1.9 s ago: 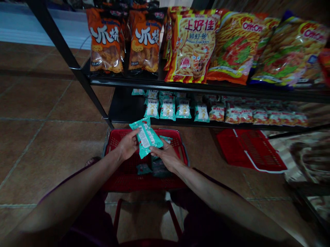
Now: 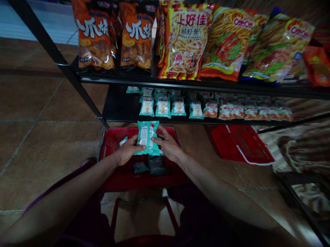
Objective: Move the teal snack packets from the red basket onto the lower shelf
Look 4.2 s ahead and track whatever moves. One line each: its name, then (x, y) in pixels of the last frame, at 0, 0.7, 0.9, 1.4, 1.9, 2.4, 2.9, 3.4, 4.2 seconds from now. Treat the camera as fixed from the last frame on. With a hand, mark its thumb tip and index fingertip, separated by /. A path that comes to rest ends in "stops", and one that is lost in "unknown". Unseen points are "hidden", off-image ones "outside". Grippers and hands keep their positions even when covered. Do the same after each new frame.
teal snack packet: (147, 138) (150, 136) (150, 135) (149, 134) (148, 131) (146, 138) (139, 133) (148, 130) (132, 135)
left hand: (148, 147)/(147, 138) (144, 148)/(146, 132) (145, 143)/(148, 132) (146, 142)/(145, 135) (144, 143)/(143, 129) (144, 137)/(143, 131) (142, 134)/(137, 128) (134, 130)/(133, 129) (126, 125)/(125, 125)
right hand: (151, 140)/(156, 125) (154, 135)/(159, 126) (155, 135)/(159, 125) (153, 136)/(157, 126) (151, 137)/(156, 124) (152, 135)/(156, 125) (146, 147)/(148, 127) (157, 128)/(150, 128) (146, 138)/(146, 141)

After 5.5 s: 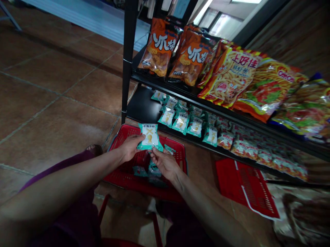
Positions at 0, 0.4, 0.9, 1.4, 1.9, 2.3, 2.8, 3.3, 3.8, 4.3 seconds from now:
teal snack packet: (150, 137) (154, 137) (150, 135) (156, 108) (158, 99) (160, 98) stops
left hand: (146, 136)/(147, 137) (150, 138)/(151, 136) (146, 140)/(147, 132) (152, 115)/(149, 106) (155, 103)/(154, 98) (157, 101)/(156, 97) stops
right hand: (152, 148)/(153, 149) (162, 139)/(159, 138) (156, 139)/(156, 136) (155, 120)/(162, 111) (157, 108)/(157, 102) (158, 106)/(157, 103) (156, 107)/(153, 105) stops

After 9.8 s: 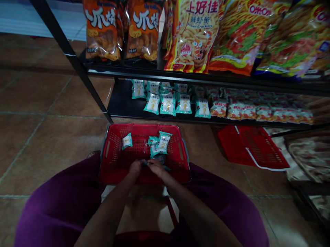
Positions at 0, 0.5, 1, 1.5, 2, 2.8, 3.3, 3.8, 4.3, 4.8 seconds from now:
teal snack packet: (144, 163) (143, 159) (146, 153) (143, 152) (145, 152) (150, 154) (142, 139) (141, 140) (140, 140) (142, 136)
right hand: (147, 164)/(145, 163) (152, 152)/(147, 147) (155, 141)/(154, 143) (154, 137)/(155, 138) (154, 135)/(155, 137) (156, 133)/(156, 135) (151, 137)/(148, 137) (146, 147)/(144, 139) (146, 148)/(145, 139) (147, 145)/(147, 136)

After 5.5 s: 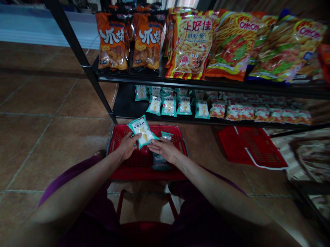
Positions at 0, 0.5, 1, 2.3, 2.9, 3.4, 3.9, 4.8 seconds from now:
teal snack packet: (143, 132) (144, 135) (145, 131) (156, 135) (157, 134) (162, 135) (160, 138) (147, 131)
left hand: (142, 134)/(141, 131) (141, 133)/(143, 132) (143, 139)/(144, 136) (152, 148)/(150, 150) (154, 149)/(153, 153) (149, 145)/(147, 136) (161, 151)/(156, 133) (143, 123)/(152, 124)
right hand: (150, 141)/(155, 140) (150, 141)/(154, 139) (151, 141)/(155, 140) (168, 124)/(169, 124) (170, 122)/(170, 123) (170, 123)/(170, 125) (163, 126)/(165, 127) (157, 139)/(157, 135)

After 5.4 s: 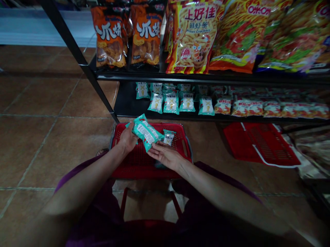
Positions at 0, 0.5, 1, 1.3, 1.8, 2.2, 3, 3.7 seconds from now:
teal snack packet: (146, 132) (145, 135) (143, 138) (143, 139) (147, 136) (150, 133) (154, 139) (157, 131)
left hand: (133, 122)/(138, 123) (132, 121)/(135, 123) (133, 124)/(137, 126) (132, 124)/(135, 127) (141, 131)/(143, 132) (149, 137)/(149, 132) (151, 143)/(151, 134) (153, 142)/(151, 141)
right hand: (152, 145)/(156, 144) (150, 149)/(153, 147) (147, 153)/(153, 153) (146, 154)/(153, 153) (150, 149)/(154, 149) (152, 146)/(154, 145) (164, 126)/(166, 128) (172, 121)/(175, 122)

